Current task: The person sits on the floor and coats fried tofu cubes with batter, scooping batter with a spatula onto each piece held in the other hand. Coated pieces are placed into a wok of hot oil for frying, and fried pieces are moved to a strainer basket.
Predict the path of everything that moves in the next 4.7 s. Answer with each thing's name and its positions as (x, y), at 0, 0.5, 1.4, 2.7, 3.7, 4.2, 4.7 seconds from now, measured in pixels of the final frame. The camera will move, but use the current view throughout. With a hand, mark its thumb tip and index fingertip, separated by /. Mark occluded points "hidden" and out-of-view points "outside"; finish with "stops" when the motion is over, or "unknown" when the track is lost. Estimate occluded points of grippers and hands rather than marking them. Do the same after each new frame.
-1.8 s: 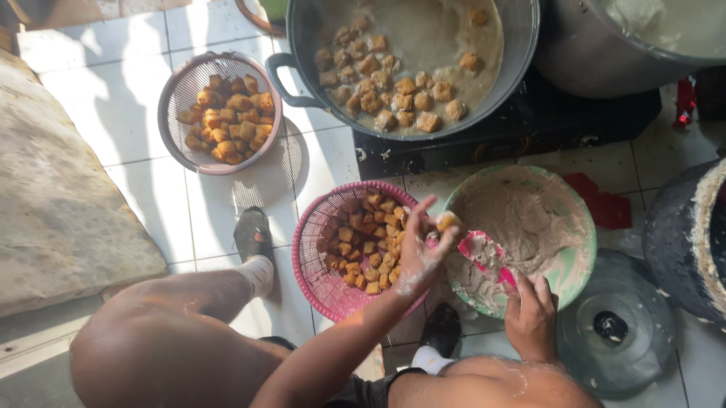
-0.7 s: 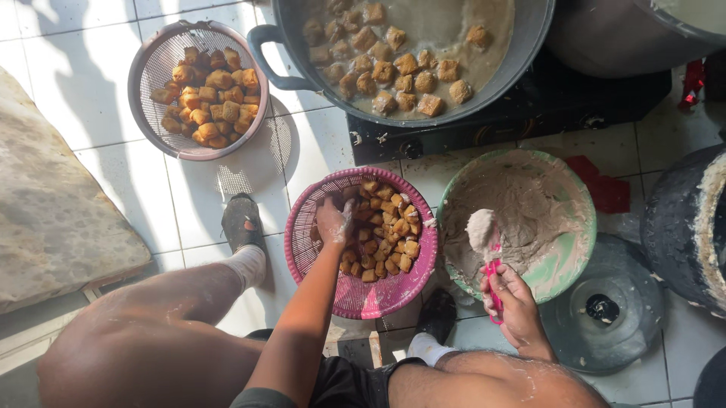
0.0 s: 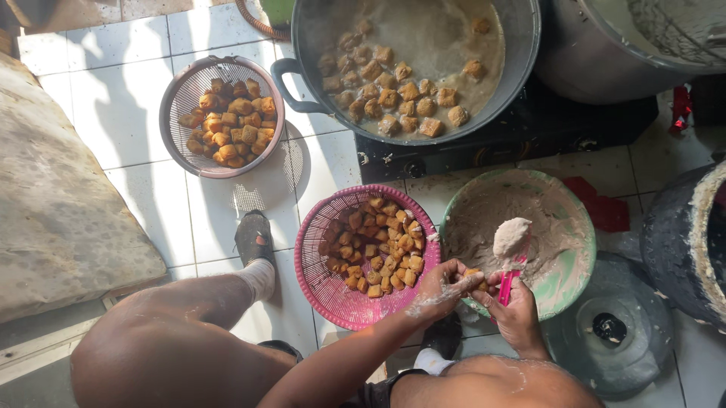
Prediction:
pink spatula: (509, 261) (516, 269) (518, 272) (486, 269) (490, 281) (509, 259) (502, 257)
fried tofu cube: (474, 277) (473, 273) (485, 289) (440, 227) hidden hidden hidden
left hand: (478, 275)/(471, 278) (476, 279)/(467, 272) (470, 285)/(468, 289) (448, 234)/(440, 216) (364, 242)/(349, 232) (464, 285)/(464, 277) (480, 276)/(477, 263)
right hand: (477, 293)/(487, 281) (482, 294)/(492, 279) (495, 295)/(497, 288) (500, 292)/(505, 278) (495, 299)/(482, 295) (493, 281)/(492, 276) (483, 282)/(484, 277)

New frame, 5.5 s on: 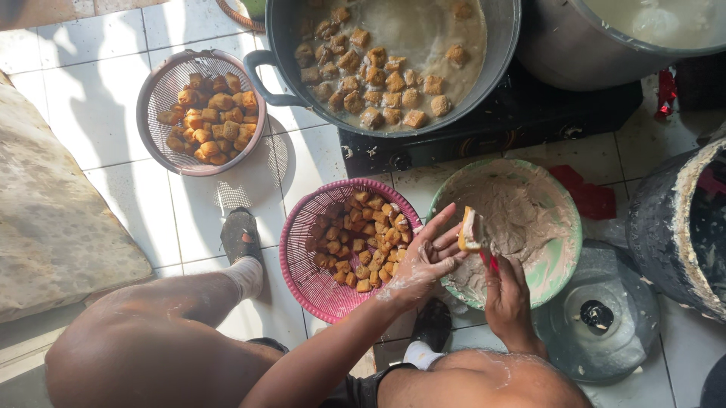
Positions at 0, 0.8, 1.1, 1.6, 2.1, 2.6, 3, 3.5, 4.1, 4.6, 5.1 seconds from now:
pink spatula: (483, 247) (469, 248) (479, 244) (483, 266) (476, 273) (491, 261) (507, 252) (499, 253) (487, 258) (478, 263) (471, 282)
fried tofu cube: (466, 230) (427, 223) (402, 167) hidden hidden hidden hidden hidden hidden hidden hidden
fried tofu cube: hidden hidden hidden hidden hidden hidden (487, 269) (457, 239) (460, 241) hidden hidden
left hand: (462, 259)/(451, 207) (429, 231)/(439, 202) (411, 172)/(401, 148) (354, 182)/(347, 169) (341, 255)/(341, 234) (378, 236)/(374, 225) (476, 266)/(474, 268) (451, 239)/(453, 244) (460, 256)/(459, 231) (379, 116)/(355, 81) (345, 246)/(336, 219)
right hand: (490, 268)/(489, 256) (484, 270)/(487, 255) (484, 264)/(483, 256) (483, 273)/(483, 270) (482, 291)/(470, 288) (484, 278)/(479, 278) (488, 274)/(487, 269) (491, 268)/(478, 269) (493, 273)/(496, 261) (484, 273)/(485, 265) (475, 290)/(470, 285)

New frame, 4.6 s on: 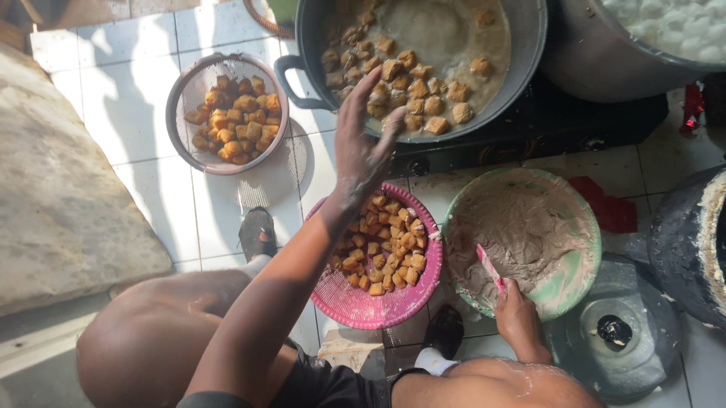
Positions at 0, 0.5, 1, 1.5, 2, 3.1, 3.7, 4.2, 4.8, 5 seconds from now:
pink spatula: (491, 271) (483, 291) (518, 284) (521, 281) (523, 238) (529, 241) (502, 241) (503, 248) (516, 276) (511, 285)
fried tofu cube: hidden hidden hidden hidden (488, 273) (502, 265) (472, 229) (445, 207) hidden hidden
left hand: (396, 118)/(374, 83) (356, 248)/(348, 221) (360, 256)/(352, 240) (379, 231)/(371, 218) (479, 274)/(489, 270) (484, 265)/(492, 267) (460, 228)/(470, 226) (453, 219)/(440, 197) (344, 159)/(328, 137) (335, 193)/(321, 173)
right hand: (497, 281)/(499, 273) (488, 298)/(483, 293) (519, 300)/(508, 293) (519, 298)/(508, 292) (502, 269)/(501, 267) (507, 270)/(504, 263) (512, 265)/(506, 253) (522, 273)/(528, 258) (512, 276)/(513, 272) (495, 273)/(497, 271)

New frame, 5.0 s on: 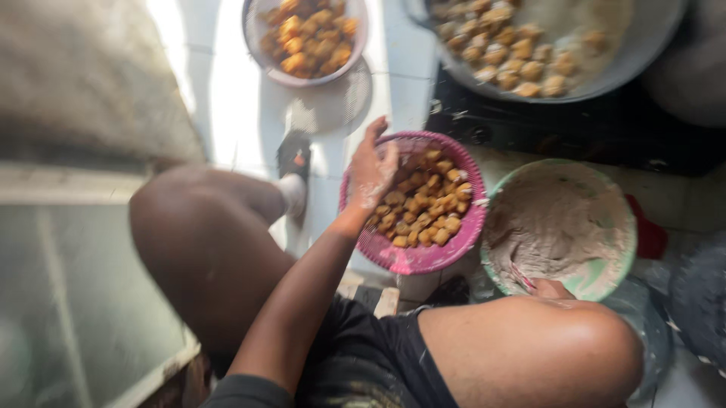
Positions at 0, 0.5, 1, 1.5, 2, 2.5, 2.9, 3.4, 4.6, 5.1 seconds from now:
pink spatula: (524, 280) (587, 282) (651, 269) (590, 244) (574, 247) (571, 249) (559, 246) (526, 221) (596, 258) (519, 275)
fried tofu cube: hidden hidden hidden hidden (530, 266) (533, 263) (511, 262) (496, 200) hidden hidden
left hand: (391, 139)/(383, 114) (377, 200)/(377, 178) (390, 196)/(388, 197) (466, 233)/(457, 201) (527, 253)/(525, 250) (526, 261)/(525, 250) (503, 258)/(513, 257) (501, 213)/(510, 199) (463, 90)/(454, 53) (400, 229)/(404, 216)
right hand: (513, 265)/(514, 264) (586, 292)/(573, 290) (643, 294)/(631, 289) (574, 268)/(563, 262) (536, 271)/(537, 261) (534, 273)/(534, 266) (527, 273)/(522, 269) (533, 264)/(520, 247) (581, 278)/(563, 263) (521, 285)/(522, 284)

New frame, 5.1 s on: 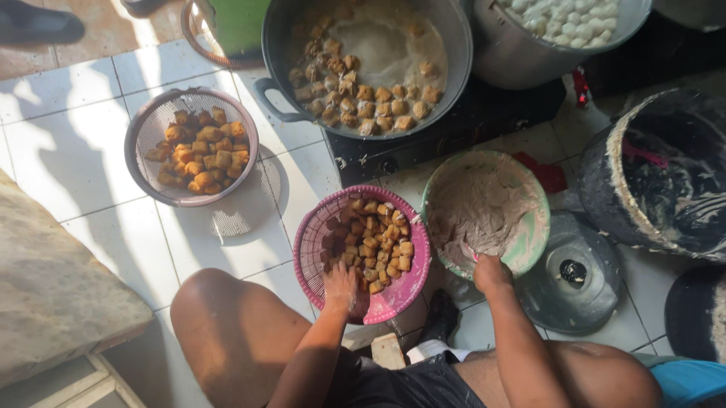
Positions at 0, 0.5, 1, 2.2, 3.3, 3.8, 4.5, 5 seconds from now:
pink spatula: (470, 253) (482, 238) (484, 244) (474, 224) (436, 237) (494, 213) (526, 221) (472, 242)
fried tofu cube: hidden hidden (424, 259) (436, 256) (379, 214) hidden hidden hidden
left hand: (357, 269)/(355, 255) (351, 278)/(349, 278) (424, 269)/(428, 240) (431, 266)/(432, 256) (390, 223)/(386, 212) (325, 134)/(316, 125) (348, 282)/(348, 260) (404, 252)/(403, 246)
right hand: (475, 260)/(476, 259) (492, 252)/(485, 249) (474, 270)/(478, 277) (448, 262)/(447, 256) (460, 258)/(464, 238) (497, 233)/(469, 231) (522, 240)/(505, 231) (451, 281)/(455, 273)

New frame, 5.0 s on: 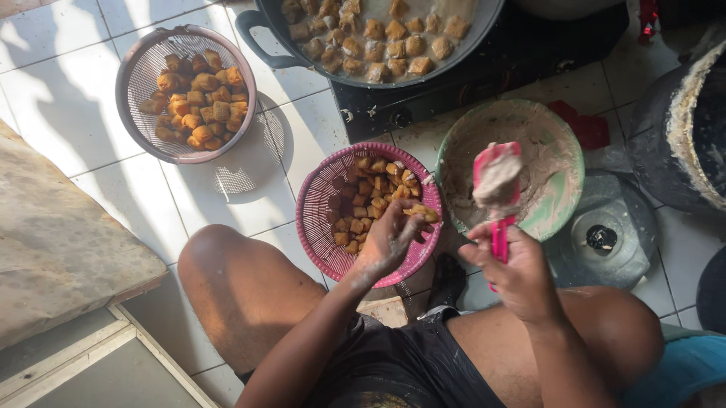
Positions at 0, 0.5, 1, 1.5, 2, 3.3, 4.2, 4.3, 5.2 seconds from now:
pink spatula: (499, 206) (493, 205) (465, 207) (468, 218) (510, 186) (470, 188) (522, 191) (519, 191) (469, 202)
fried tofu cube: (422, 213) (460, 239) (448, 209) (416, 209) (358, 87) hidden hidden hidden hidden
fried tofu cube: hidden hidden hidden hidden hidden hidden (472, 228) (470, 225) (420, 183)
left hand: (421, 214)/(421, 207) (448, 239)/(447, 242) (440, 224)/(445, 211) (430, 224)/(422, 193) (350, 102)/(336, 100) (364, 235)/(361, 229) (461, 218)/(466, 223) (472, 239)/(455, 219) (429, 180)/(427, 184)
right hand: (471, 249)/(477, 240) (469, 245)/(468, 240) (475, 239)/(466, 225) (482, 234)/(486, 211) (515, 215)/(504, 203) (474, 185)/(461, 185) (477, 238)/(485, 216) (477, 232)/(486, 214) (484, 221)/(455, 221)

